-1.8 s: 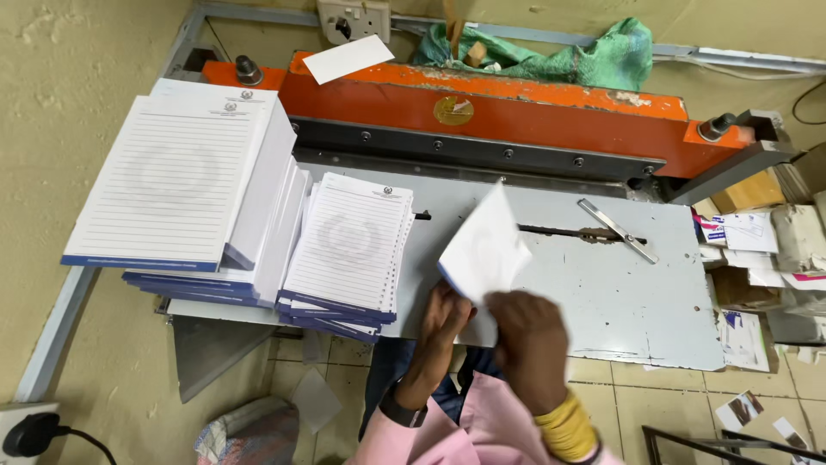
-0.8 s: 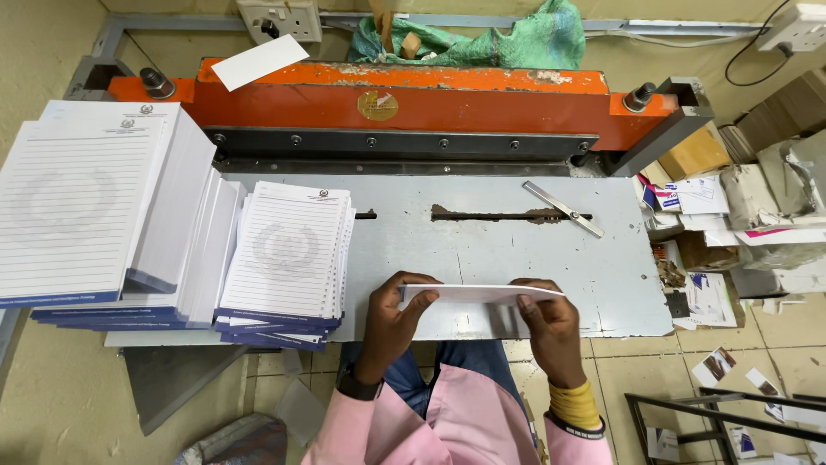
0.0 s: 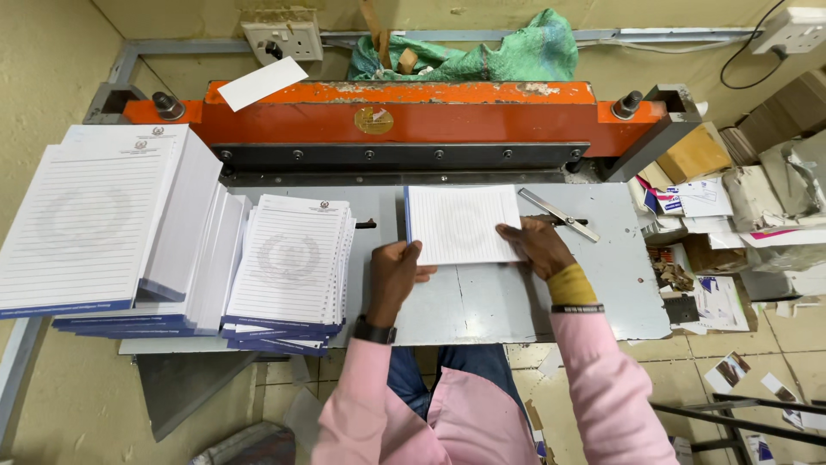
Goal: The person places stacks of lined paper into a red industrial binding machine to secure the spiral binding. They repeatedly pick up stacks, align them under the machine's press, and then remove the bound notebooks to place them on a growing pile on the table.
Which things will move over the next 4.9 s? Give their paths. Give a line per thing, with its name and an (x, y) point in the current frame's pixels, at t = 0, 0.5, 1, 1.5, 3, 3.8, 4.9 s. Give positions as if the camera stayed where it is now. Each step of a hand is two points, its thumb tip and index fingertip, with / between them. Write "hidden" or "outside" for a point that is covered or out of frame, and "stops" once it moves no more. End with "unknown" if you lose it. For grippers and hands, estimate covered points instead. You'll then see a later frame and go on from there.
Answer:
thin pad of lined paper with blue edge: (463, 223) (466, 200) (463, 194) (465, 192) (468, 193) (478, 234) (276, 259)
thin pad of lined paper with blue edge: (77, 223) (77, 223) (77, 223) (77, 223) (77, 223) (77, 223) (47, 244)
left hand: (418, 255)/(421, 260) (427, 221)/(423, 225) (423, 210)/(418, 214) (424, 210)/(415, 214) (428, 209)/(421, 213) (425, 266)/(434, 265) (334, 382)/(347, 371)
right hand: (497, 230)/(494, 229) (521, 226)/(507, 236) (515, 222)/(504, 230) (515, 222)/(501, 230) (519, 218)/(504, 223) (531, 270)/(512, 304) (138, 257)/(126, 247)

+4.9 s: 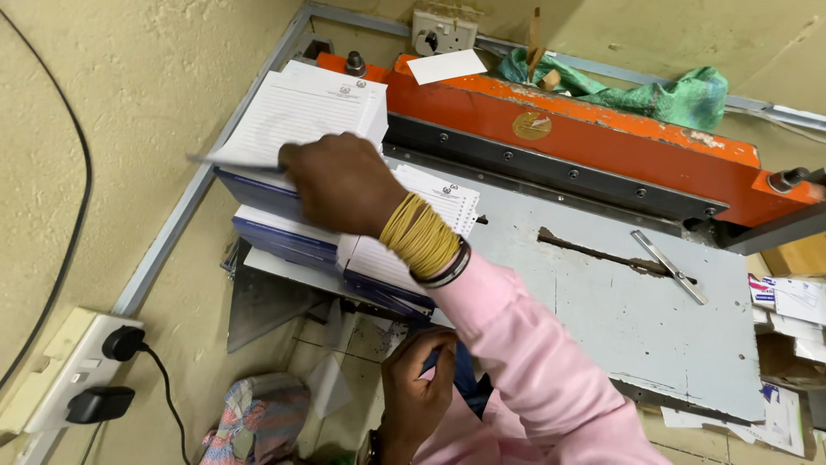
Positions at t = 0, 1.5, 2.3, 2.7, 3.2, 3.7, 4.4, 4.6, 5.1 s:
thin pad of lined paper with blue edge: (252, 160) (564, 307) (579, 307) (567, 308) (572, 299) (570, 227) stops
left hand: (446, 354)/(459, 348) (528, 299)/(528, 295) (543, 299)/(547, 294) (530, 296)/(531, 295) (512, 310)/(512, 319) (531, 231)/(523, 235) (533, 221)/(521, 225) stops
right hand: (309, 192)/(298, 181) (609, 335)/(605, 322) (620, 330)/(617, 322) (601, 335)/(597, 329) (607, 331)/(604, 336) (617, 256)/(608, 264) stops

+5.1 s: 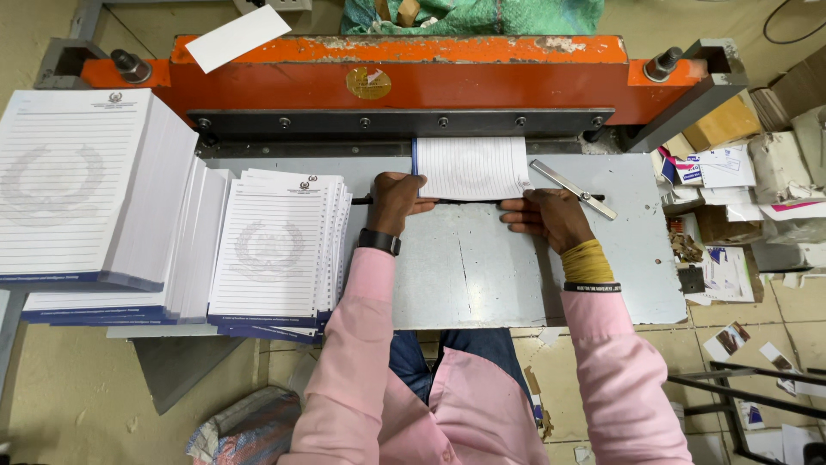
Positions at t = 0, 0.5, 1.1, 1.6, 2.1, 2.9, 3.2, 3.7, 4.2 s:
thin pad of lined paper with blue edge: (471, 169) (475, 168) (476, 170) (479, 197) (279, 229) (276, 246) (265, 250) hidden hidden
thick stack of punched lined paper: hidden hidden hidden hidden hidden hidden hidden (266, 237) (305, 244)
left hand: (426, 185)/(420, 189) (429, 185)/(423, 188) (429, 187)/(423, 191) (436, 227)/(439, 229) (255, 325)/(274, 306) (304, 373)/(299, 401) (336, 350)/(296, 313) (283, 301)/(278, 254) (312, 313)/(272, 229)
right hand: (525, 198)/(516, 204) (528, 199)/(518, 204) (530, 199)/(522, 204) (535, 227)/(524, 234) (485, 281)/(472, 278) (256, 203)/(282, 183) (317, 199)/(326, 190) (332, 331)/(318, 314) (342, 291)/(345, 295)

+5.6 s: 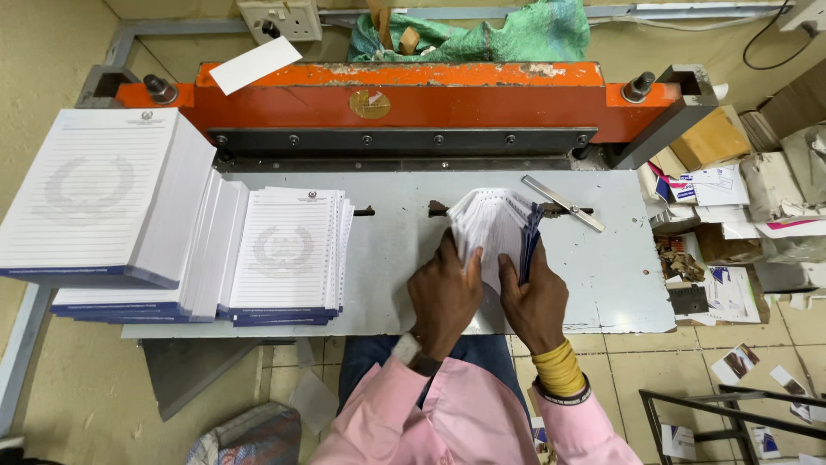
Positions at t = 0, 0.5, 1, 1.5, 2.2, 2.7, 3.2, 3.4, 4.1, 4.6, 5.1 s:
thick stack of punched lined paper: (493, 230) (488, 264) (492, 282) (489, 258) (500, 267) (503, 270) (498, 262) (496, 254) (489, 260) (482, 274) (490, 252)
left hand: (484, 257)/(454, 242) (457, 280)/(435, 238) (459, 269)/(441, 247) (453, 298)/(423, 230) (447, 285)/(450, 254) (458, 294)/(461, 254) (463, 288)/(405, 215) (484, 310)/(421, 221) (464, 312)/(411, 234) (455, 281)/(423, 247) (465, 286)/(418, 221)
right hand: (506, 264)/(529, 248) (533, 278)/(544, 254) (509, 312)/(548, 255) (533, 287)/(555, 260) (545, 255)/(529, 248) (526, 260)/(528, 244) (542, 295)/(569, 233) (534, 284)/(562, 233) (532, 304)/(550, 260) (532, 277)/(561, 247) (525, 275)/(554, 238)

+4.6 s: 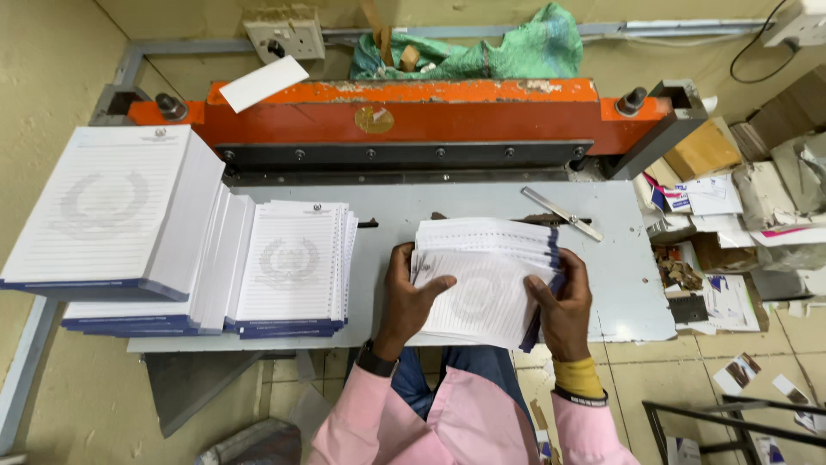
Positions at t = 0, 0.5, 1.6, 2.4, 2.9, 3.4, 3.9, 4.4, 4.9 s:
thick stack of punched lined paper: (484, 282) (491, 260) (486, 263) (482, 263) (423, 249) (454, 247) (405, 238) stops
left hand: (458, 289)/(425, 256) (468, 294)/(421, 230) (462, 319)/(424, 246) (448, 289)/(424, 263) (429, 305)/(420, 312) (416, 306)/(407, 293) (364, 334)/(348, 314) (320, 342)/(316, 304) (309, 328)/(305, 301)
right hand: (533, 284)/(561, 255) (526, 282)/(553, 246) (529, 296)/(544, 253) (520, 278)/(522, 260) (427, 219)/(421, 214) (480, 236)/(475, 223) (421, 301)/(409, 282) (390, 335)/(385, 323) (348, 349)/(351, 326)

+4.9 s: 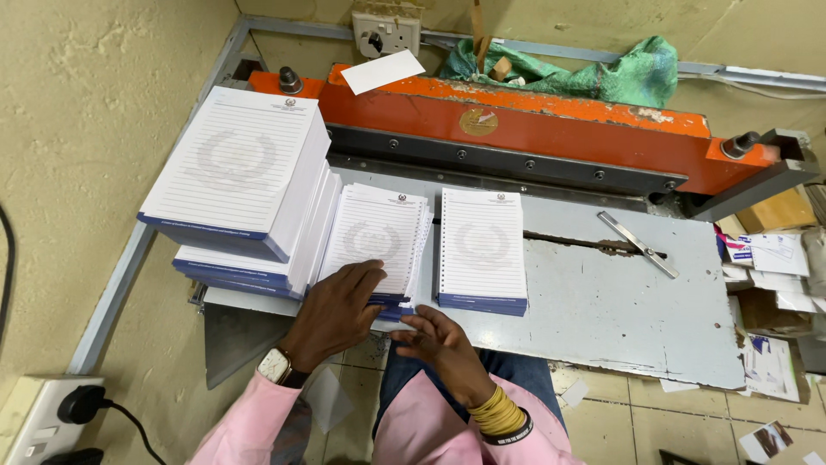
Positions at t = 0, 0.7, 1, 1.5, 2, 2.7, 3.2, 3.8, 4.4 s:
thick stack of punched lined paper: (374, 245) (377, 247) (370, 241) (393, 243) (611, 339) (651, 309) (653, 328) (645, 343) (604, 348)
left hand: (380, 311)/(383, 284) (390, 325)/(387, 281) (379, 298)/(376, 264) (586, 444)/(551, 372) (599, 327)/(530, 229) (619, 305)/(589, 294) (621, 336)/(611, 302) (567, 348)/(611, 306) (576, 299)/(545, 281)
right hand: (414, 338)/(414, 316) (428, 309)/(413, 297) (408, 314)/(401, 280) (394, 312)/(390, 291) (651, 376)/(650, 373) (683, 317)/(678, 340) (684, 352)/(678, 356) (651, 354)/(652, 344) (658, 387)/(668, 350)

